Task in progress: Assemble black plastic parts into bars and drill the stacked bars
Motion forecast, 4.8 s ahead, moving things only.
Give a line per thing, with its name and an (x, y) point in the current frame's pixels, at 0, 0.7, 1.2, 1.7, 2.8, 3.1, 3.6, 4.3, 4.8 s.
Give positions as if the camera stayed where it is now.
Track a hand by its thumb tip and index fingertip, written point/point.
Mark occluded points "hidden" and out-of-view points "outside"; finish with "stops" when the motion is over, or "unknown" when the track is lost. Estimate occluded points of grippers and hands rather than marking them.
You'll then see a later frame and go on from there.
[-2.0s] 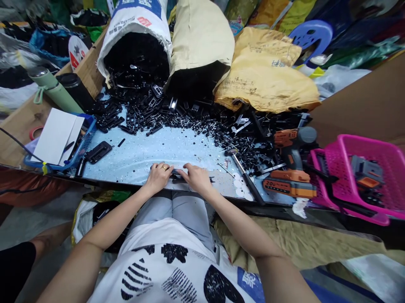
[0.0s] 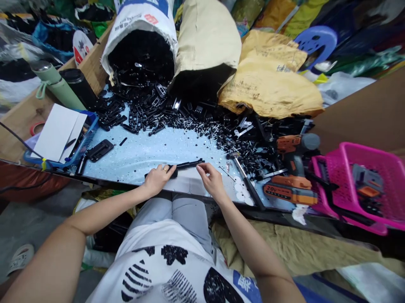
black plastic plate: (168, 173) (166, 165) (167, 165) (158, 167) (162, 166) (163, 167) (166, 166) stops
long black plastic bar: (189, 164) (184, 143) (179, 146) (167, 151) (171, 144) (174, 145) stops
left hand: (166, 175)/(175, 166) (164, 170)/(165, 154) (160, 173)/(164, 157) (163, 174)/(161, 162) (166, 171)/(160, 158) (166, 172)/(161, 157) (167, 170)/(163, 154) (165, 170)/(163, 153) (169, 170)/(164, 156)
right hand: (199, 169)/(198, 169) (172, 163)/(175, 171) (171, 167)/(176, 170) (170, 167)/(170, 170) (170, 174)/(167, 173) (180, 159)/(175, 166) (178, 160)/(175, 164) (175, 160)/(177, 162) (173, 164)/(170, 163)

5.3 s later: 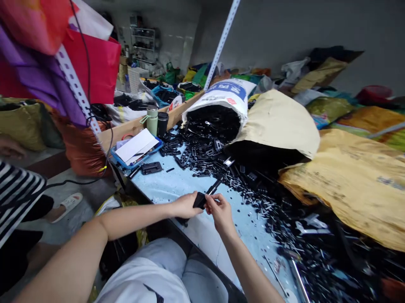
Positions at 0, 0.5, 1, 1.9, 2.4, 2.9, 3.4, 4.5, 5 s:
black plastic plate: (199, 201) (203, 225) (205, 235) (190, 211) (193, 203) (194, 201) (184, 208) (200, 197) (214, 192)
long black plastic bar: (213, 188) (230, 206) (228, 259) (212, 204) (210, 220) (212, 240) (195, 222) (193, 248) (201, 225)
left hand: (201, 213)/(202, 199) (210, 192)/(209, 175) (200, 243)/(206, 235) (188, 199)/(208, 222) (204, 229)/(201, 232) (202, 235)/(194, 197) (200, 230)/(184, 190) (198, 217)/(181, 183) (194, 170)/(169, 146)
right hand: (206, 194)/(209, 200) (214, 208)/(217, 215) (221, 235)/(229, 246) (212, 212)/(212, 213) (212, 214)/(212, 216) (209, 220)/(211, 225) (204, 221)/(205, 225) (204, 219)/(206, 222) (216, 213)/(219, 215)

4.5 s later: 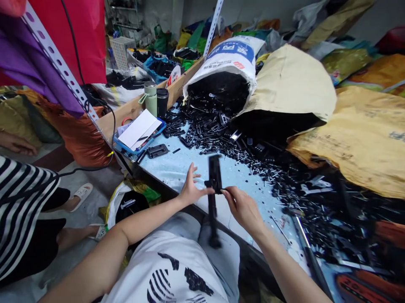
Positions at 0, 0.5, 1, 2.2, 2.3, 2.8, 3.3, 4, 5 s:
black plastic plate: (215, 173) (228, 166) (215, 194) (208, 173) (209, 177) (212, 207) (216, 215) (223, 194) (238, 183)
long black plastic bar: (213, 219) (217, 198) (241, 179) (198, 216) (195, 212) (213, 171) (223, 173) (210, 206) (218, 210)
left hand: (214, 191)/(193, 163) (208, 147)/(178, 125) (195, 179)/(201, 172) (213, 172)/(206, 183) (214, 173)/(209, 187) (210, 194)/(201, 166) (221, 198)/(208, 163) (215, 131)/(215, 115) (227, 190)/(236, 206)
right hand: (221, 193)/(222, 196) (232, 186)/(234, 188) (234, 186)/(235, 191) (211, 195)/(210, 196) (212, 196)/(211, 195) (220, 197)/(221, 198) (229, 201)/(227, 202) (229, 199)/(230, 198) (238, 194)/(240, 195)

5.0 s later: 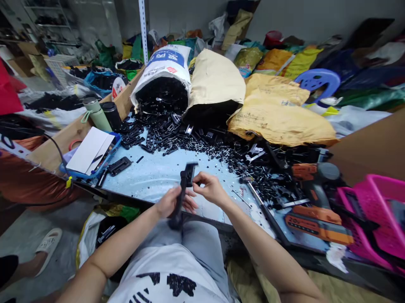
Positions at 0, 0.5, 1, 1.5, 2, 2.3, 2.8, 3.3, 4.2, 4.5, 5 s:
black plastic plate: (189, 175) (182, 170) (180, 174) (179, 195) (192, 191) (179, 173) (175, 183) (183, 213) (172, 203) (175, 175) (183, 213)
long black plastic bar: (178, 206) (196, 213) (199, 210) (186, 196) (181, 163) (192, 204) (199, 203) (187, 175) (189, 191) (195, 200) (186, 175)
left hand: (178, 186)/(192, 196) (191, 201)/(191, 202) (189, 201)/(191, 202) (189, 199)/(191, 189) (176, 178)/(189, 175) (189, 199)/(194, 198) (186, 201)/(192, 196) (179, 192)/(183, 179) (181, 185)/(185, 179) (189, 196)/(191, 191) (177, 180)/(182, 176)

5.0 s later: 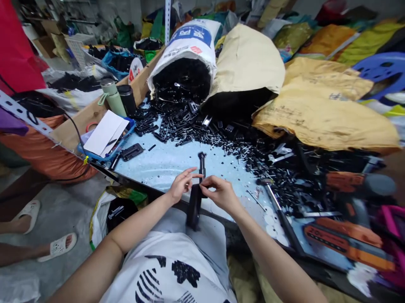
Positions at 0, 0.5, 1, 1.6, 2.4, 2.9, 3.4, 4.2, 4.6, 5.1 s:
black plastic plate: (194, 206) (197, 157) (204, 206) (210, 170) (209, 169) (208, 168) (214, 175) (214, 175) (213, 173) (206, 182)
long black plastic bar: (202, 168) (208, 200) (208, 162) (192, 196) (202, 198) (202, 199) (210, 211) (211, 208) (206, 201) (231, 191)
thin metal pin: hidden (209, 172) (210, 175) (211, 179) (245, 201) (265, 232) (262, 264) hidden hidden hidden
left hand: (192, 173)/(196, 169) (200, 180)/(199, 168) (196, 179)/(200, 167) (203, 177)/(196, 166) (200, 187)/(198, 181) (200, 187)/(197, 179) (203, 193)/(198, 182) (200, 187)/(196, 176) (201, 173)/(208, 168) (202, 181)/(202, 180)
right hand: (202, 186)/(205, 187) (209, 174)/(212, 174) (208, 185)/(211, 187) (212, 184)/(209, 182) (247, 202)/(248, 206) (265, 224)/(259, 229) (272, 257)/(264, 250) outside (238, 182)/(233, 180) (233, 152)/(234, 152)

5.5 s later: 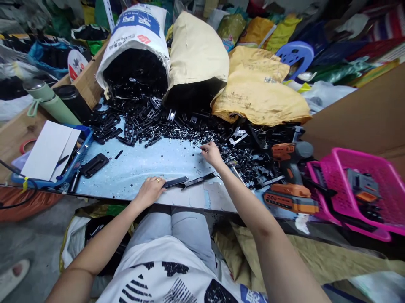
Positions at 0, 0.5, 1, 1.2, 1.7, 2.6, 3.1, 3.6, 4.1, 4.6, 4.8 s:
black plastic plate: (175, 182) (173, 182) (176, 184) (175, 180) (169, 174) (165, 172) (165, 175) (164, 177) (162, 175) (164, 177) (165, 176)
long black plastic bar: (198, 180) (198, 180) (190, 187) (190, 178) (180, 151) (173, 145) (172, 152) (173, 155) (168, 150) (173, 154) (170, 150)
thin metal pin: (200, 147) (186, 177) (189, 184) (186, 179) (175, 165) (171, 163) (174, 168) (173, 170) (170, 169) (172, 169) (169, 165)
left hand: (165, 188)/(166, 182) (163, 186)/(164, 181) (175, 191)/(176, 184) (179, 190)/(179, 175) (173, 181)/(167, 160) (172, 180)/(163, 160) (172, 182)/(165, 163) (172, 182)/(165, 164) (170, 181)/(162, 163) (172, 183)/(167, 165) (172, 183)/(163, 163)
right hand: (201, 151)/(199, 150) (187, 177)/(186, 179) (193, 189)/(192, 183) (189, 184)/(189, 173) (179, 170)/(179, 166) (179, 174)/(176, 161) (177, 174)/(173, 167) (177, 175)/(172, 169) (174, 170)/(173, 168) (173, 175)/(172, 170) (176, 165)/(175, 171)

